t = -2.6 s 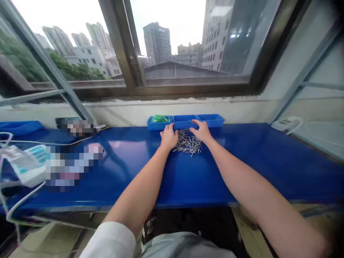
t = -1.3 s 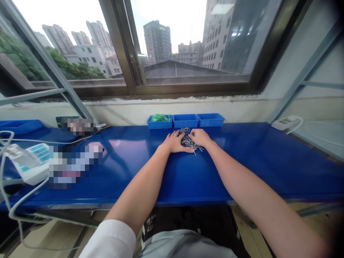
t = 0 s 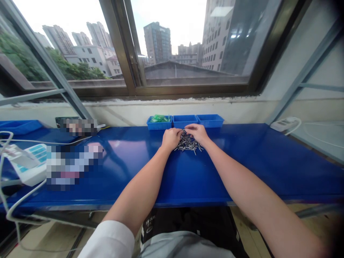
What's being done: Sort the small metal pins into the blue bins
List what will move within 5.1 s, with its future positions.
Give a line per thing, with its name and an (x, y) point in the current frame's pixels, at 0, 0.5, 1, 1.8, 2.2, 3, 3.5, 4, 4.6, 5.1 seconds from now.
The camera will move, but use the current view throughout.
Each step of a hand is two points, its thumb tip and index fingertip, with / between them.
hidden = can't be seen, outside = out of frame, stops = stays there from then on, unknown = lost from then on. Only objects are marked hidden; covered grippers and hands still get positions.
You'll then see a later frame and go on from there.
small metal pin: (184, 130) (199, 122) hidden hidden hidden hidden hidden hidden hidden hidden
small metal pin: hidden hidden hidden hidden (185, 131) (184, 129) (191, 120) hidden hidden hidden
left hand: (182, 131)/(184, 133) (181, 132)/(179, 126) (180, 133)/(179, 129) (182, 137)/(182, 135) (181, 134)/(182, 132) (183, 132)/(183, 128) (180, 134)/(180, 129) (181, 135)/(181, 130) (182, 136)/(181, 132) (183, 137)/(183, 135)
right hand: (185, 130)/(185, 128) (199, 124)/(198, 120) (198, 125)/(203, 118) (187, 136)/(187, 137) (187, 132)/(186, 134) (188, 128)/(186, 128) (190, 129)/(192, 120) (190, 132)/(195, 117) (189, 133)/(189, 131) (192, 135)/(191, 136)

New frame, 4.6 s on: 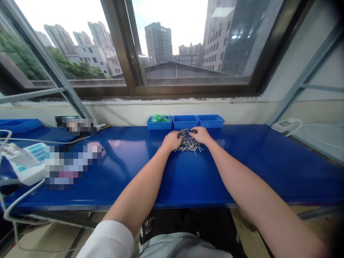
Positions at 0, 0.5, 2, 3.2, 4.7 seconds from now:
right hand: (190, 133)/(190, 131) (192, 136)/(191, 136) (191, 127)/(189, 126) (202, 126)/(206, 115) (186, 134)/(184, 136)

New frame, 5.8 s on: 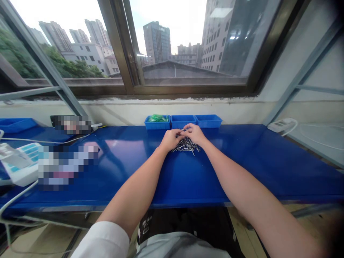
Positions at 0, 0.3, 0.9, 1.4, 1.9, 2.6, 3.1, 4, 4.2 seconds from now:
small metal pin: hidden hidden hidden hidden hidden hidden (184, 130) (185, 123) (187, 120)
left hand: (184, 137)/(185, 134) (183, 135)/(182, 135) (181, 133)/(182, 132) (178, 133)/(177, 127) (180, 137)/(180, 135) (180, 138)/(180, 138) (182, 135)/(183, 134) (178, 133)/(176, 129) (177, 134)/(175, 129)
right hand: (181, 133)/(184, 130) (181, 131)/(183, 132) (183, 131)/(183, 130) (189, 131)/(191, 120) (187, 137)/(186, 135) (184, 137)/(183, 139) (185, 130)/(186, 135) (187, 129)/(186, 123) (187, 131)/(188, 121)

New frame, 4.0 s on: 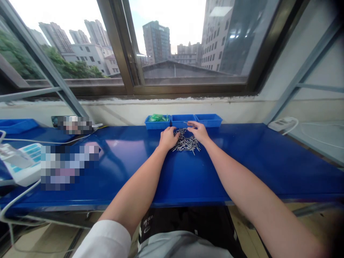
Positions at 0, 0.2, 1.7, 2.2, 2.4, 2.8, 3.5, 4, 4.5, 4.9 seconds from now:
left hand: (179, 133)/(177, 128) (178, 133)/(175, 129) (179, 136)/(177, 135) (180, 136)/(178, 136) (181, 135)/(178, 135) (182, 133)/(182, 134) (180, 132)/(180, 134) (179, 131)/(178, 128) stops
right hand: (188, 128)/(186, 123) (187, 131)/(188, 121) (182, 138)/(181, 135) (184, 135)/(183, 137) (186, 130)/(186, 133) (185, 127)/(186, 135) (184, 127)/(184, 130) (186, 129)/(186, 124) (198, 125)/(205, 118) (185, 135)/(188, 131)

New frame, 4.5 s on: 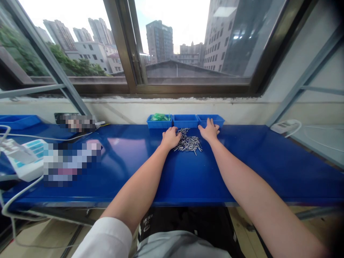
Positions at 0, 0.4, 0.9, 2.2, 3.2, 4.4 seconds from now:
left hand: (180, 133)/(178, 129) (182, 135)/(179, 131) (183, 137)/(181, 134) (183, 132)/(185, 133) (182, 131)/(181, 129) (182, 134)/(180, 131)
right hand: (200, 126)/(207, 118) (186, 135)/(189, 131) (186, 136)/(186, 137) (184, 130)/(185, 132) (202, 127)/(206, 119) (192, 136)/(191, 137)

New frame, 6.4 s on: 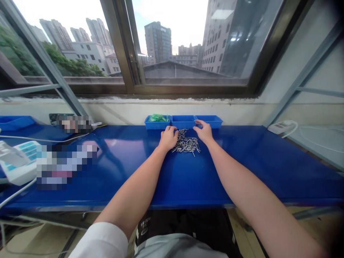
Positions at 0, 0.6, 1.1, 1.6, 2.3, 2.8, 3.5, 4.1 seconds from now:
small metal pin: hidden hidden hidden hidden hidden (183, 130) (183, 131) (203, 122)
left hand: (177, 131)/(178, 130) (179, 134)/(177, 130) (180, 134)/(177, 131) (180, 135)/(177, 131) (180, 135)/(178, 132) (181, 135)/(182, 130) (182, 133)/(182, 135) (179, 134)/(179, 130)
right hand: (195, 127)/(195, 121) (195, 129)/(196, 123) (190, 136)/(191, 138) (188, 136)/(190, 139) (192, 137)/(192, 137) (185, 132)/(185, 133) (186, 131)/(186, 133) (201, 125)/(201, 121)

